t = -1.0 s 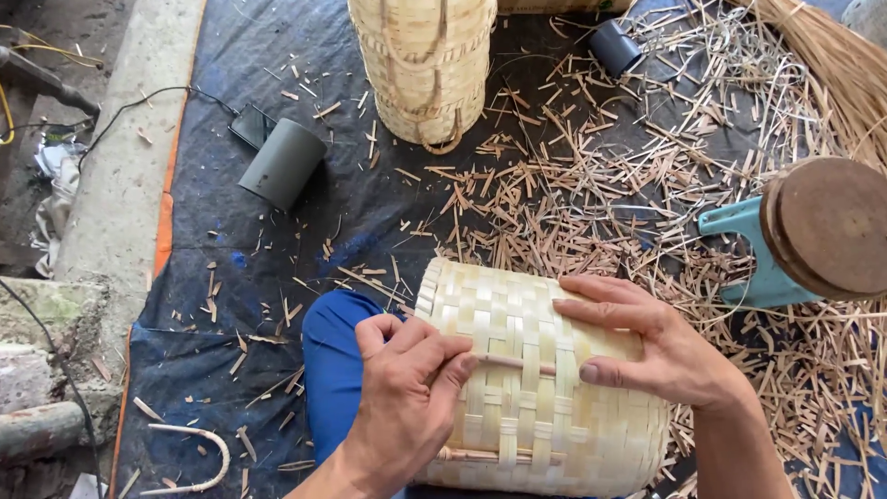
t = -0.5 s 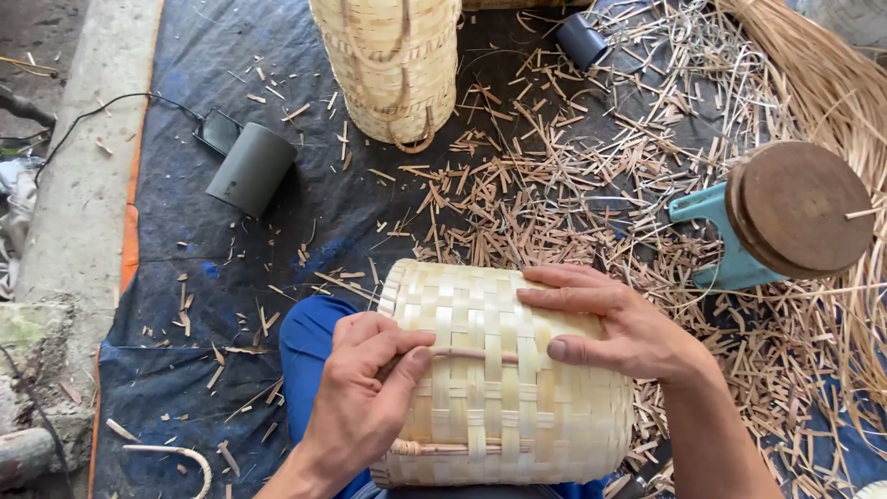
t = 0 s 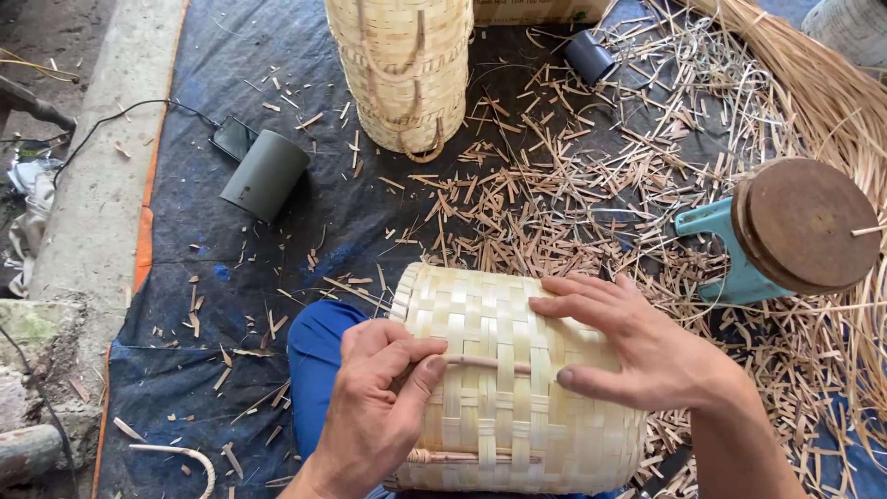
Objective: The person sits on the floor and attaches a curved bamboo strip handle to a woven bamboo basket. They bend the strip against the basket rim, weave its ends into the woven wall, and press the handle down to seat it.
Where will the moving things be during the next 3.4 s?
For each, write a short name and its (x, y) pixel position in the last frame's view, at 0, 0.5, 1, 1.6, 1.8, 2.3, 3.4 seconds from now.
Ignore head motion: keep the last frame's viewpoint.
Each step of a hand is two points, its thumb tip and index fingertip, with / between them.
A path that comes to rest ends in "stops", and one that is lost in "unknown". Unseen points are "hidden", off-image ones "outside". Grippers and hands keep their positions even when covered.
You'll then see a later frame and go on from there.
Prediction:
woven bamboo basket: (517, 380) (512, 380) (510, 380) (510, 355) (508, 353) (508, 352) (506, 359)
curved bamboo strip handle: (459, 359) (453, 363) (448, 363) (437, 304) (437, 309) (437, 314) (432, 343)
left hand: (439, 365)/(443, 348) (431, 368)/(439, 356) (432, 366)/(438, 355) (440, 413)/(418, 368) (445, 414)/(414, 379) (451, 420)/(419, 389) (410, 373)/(382, 331)
right hand: (565, 383)/(538, 308) (546, 387)/(532, 312) (546, 379)/(532, 313) (538, 316)/(525, 270) (536, 318)/(524, 269) (533, 319)/(520, 272) (542, 352)/(534, 292)

